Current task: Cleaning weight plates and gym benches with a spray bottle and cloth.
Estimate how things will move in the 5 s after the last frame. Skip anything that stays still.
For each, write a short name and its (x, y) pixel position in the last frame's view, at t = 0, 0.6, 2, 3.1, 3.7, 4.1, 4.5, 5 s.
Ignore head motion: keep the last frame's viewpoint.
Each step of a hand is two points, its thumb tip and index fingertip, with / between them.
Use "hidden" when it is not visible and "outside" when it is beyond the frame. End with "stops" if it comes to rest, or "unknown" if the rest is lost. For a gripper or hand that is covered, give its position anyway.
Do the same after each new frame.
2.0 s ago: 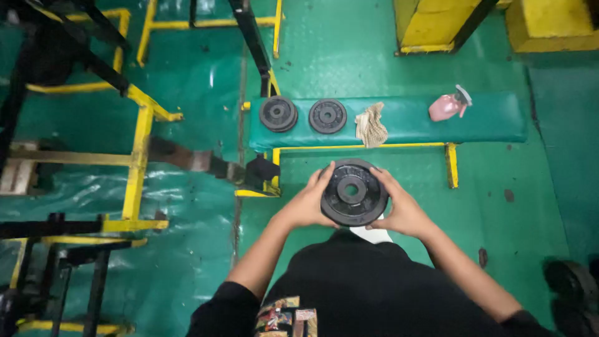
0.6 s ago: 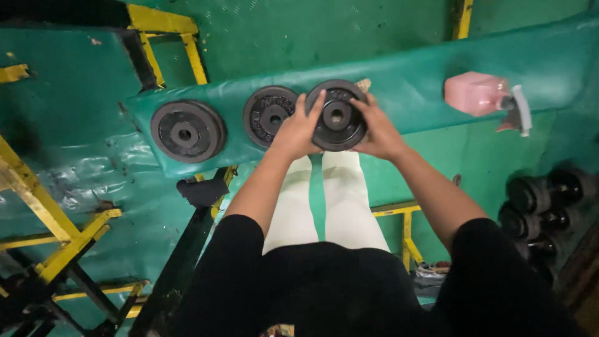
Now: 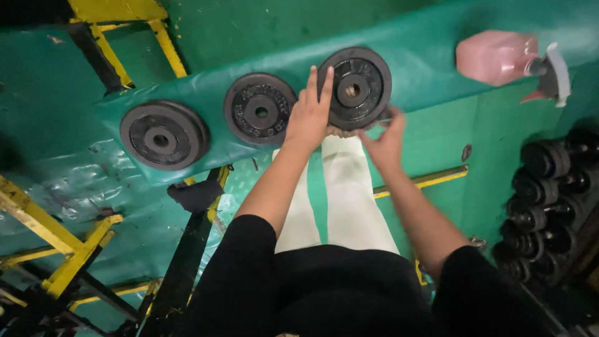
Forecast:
beige cleaning cloth: (348, 131) (353, 135) (351, 85) (365, 76) (355, 73) (356, 78) (357, 87) (378, 77)
left hand: (329, 131)/(330, 69) (335, 131)/(323, 62) (337, 131)/(318, 66) stops
right hand: (357, 132)/(388, 104) (347, 136)/(367, 121) (347, 105)/(344, 79) (338, 87)/(336, 52) (344, 84)/(350, 45) (345, 93)/(330, 77) (334, 91)/(322, 67) (384, 106)/(390, 68)

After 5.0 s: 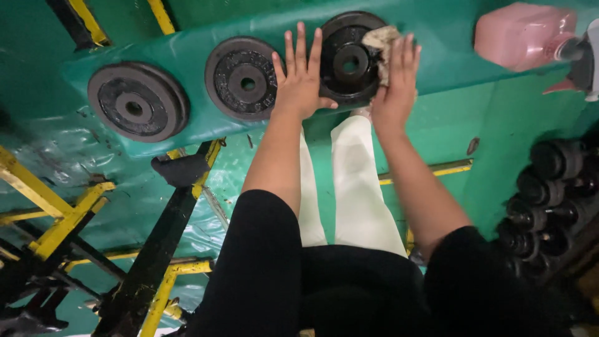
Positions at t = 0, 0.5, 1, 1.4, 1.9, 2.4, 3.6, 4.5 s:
small black weight plate: (352, 60) (354, 62) (351, 76) (400, 73) (384, 76) (378, 75) (348, 66) (354, 73)
beige cleaning cloth: (384, 49) (389, 54) (386, 63) (420, 59) (353, 80) (346, 87) (375, 48) (369, 79)
left hand: (333, 109)/(315, 30) (354, 77)/(328, 8) (351, 58)/(342, 26) (371, 88)/(358, 65) (340, 102)/(316, 40) (327, 73)/(319, 27) (319, 56)/(315, 13) (353, 98)/(348, 37)
right hand: (388, 84)/(398, 39) (371, 73)/(406, 37) (372, 79)/(399, 38) (421, 63)/(433, 33) (337, 94)/(351, 67) (335, 86)/(333, 68) (370, 60)/(375, 30) (350, 83)/(368, 61)

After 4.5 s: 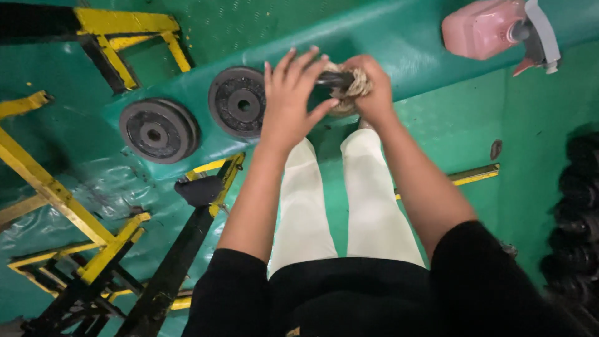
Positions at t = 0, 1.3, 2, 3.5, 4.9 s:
small black weight plate: (331, 80) (336, 74) (340, 78) (339, 77) (364, 206)
beige cleaning cloth: (352, 86) (389, 100) (349, 71) (399, 57) (385, 19)
left hand: (335, 102)/(320, 50) (336, 89)/(311, 33) (323, 120)/(310, 50) (340, 95)/(313, 33) (343, 261)/(277, 248)
right hand: (336, 92)/(347, 70) (377, 96)/(404, 81) (331, 89)/(330, 48) (358, 109)/(381, 68) (388, 206)/(353, 181)

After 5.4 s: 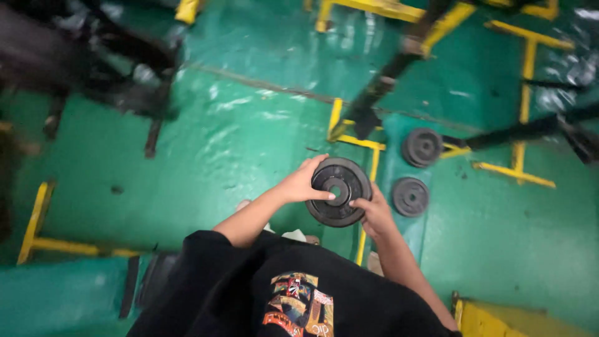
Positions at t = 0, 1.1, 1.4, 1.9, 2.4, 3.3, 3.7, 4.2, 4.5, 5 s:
small black weight plate: (338, 192) (174, 79) (129, 74) (33, 107) outside outside outside outside outside outside
left hand: (332, 199)/(325, 153) (181, 115)/(136, 69) (151, 106)/(87, 73) (66, 133)/outside outside outside outside outside outside outside
right hand: (352, 204)/(355, 178) (184, 71)/(185, 51) (142, 66)/(133, 49) (36, 97)/(31, 85) outside outside outside outside outside outside

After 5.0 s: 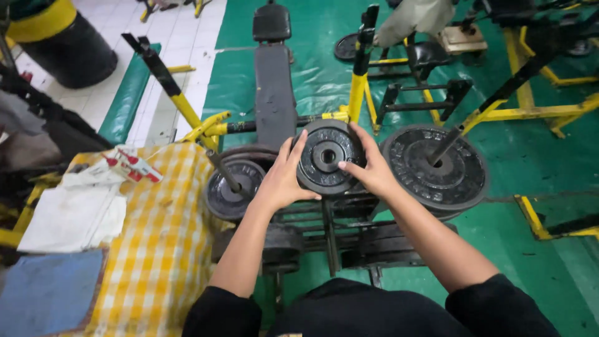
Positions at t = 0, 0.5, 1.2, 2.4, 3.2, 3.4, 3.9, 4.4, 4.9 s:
small black weight plate: (328, 156) (327, 147) (327, 157) (326, 175) (326, 181) (326, 184) stops
left hand: (317, 200)/(303, 129) (315, 189)/(302, 120) (315, 197)/(306, 130) (315, 208)/(309, 152) (317, 211)/(310, 161) (319, 212)/(309, 165) (316, 222)/(308, 174) (315, 222)/(305, 176) (316, 220)/(304, 177)
right hand: (341, 167)/(354, 126) (337, 156)/(351, 118) (334, 180)/(350, 131) (336, 210)/(346, 153) (336, 212)/(343, 161) (335, 212)/(342, 162) (331, 220)/(338, 171) (331, 219)/(342, 177) (332, 218)/(341, 179)

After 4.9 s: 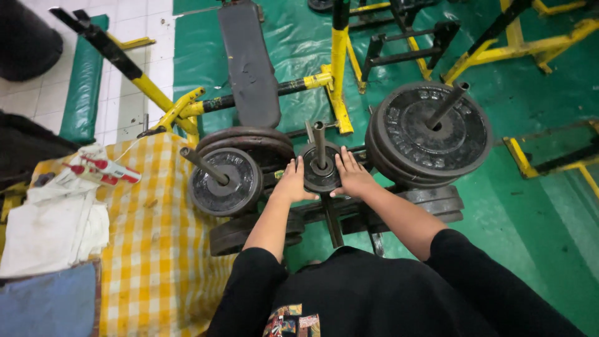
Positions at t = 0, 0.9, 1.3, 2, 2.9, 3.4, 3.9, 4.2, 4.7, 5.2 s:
left hand: (316, 200)/(297, 156) (407, 241)/(403, 207) outside outside outside outside outside outside outside outside
right hand: (332, 196)/(337, 153) (424, 225)/(430, 191) outside outside outside outside outside outside outside outside

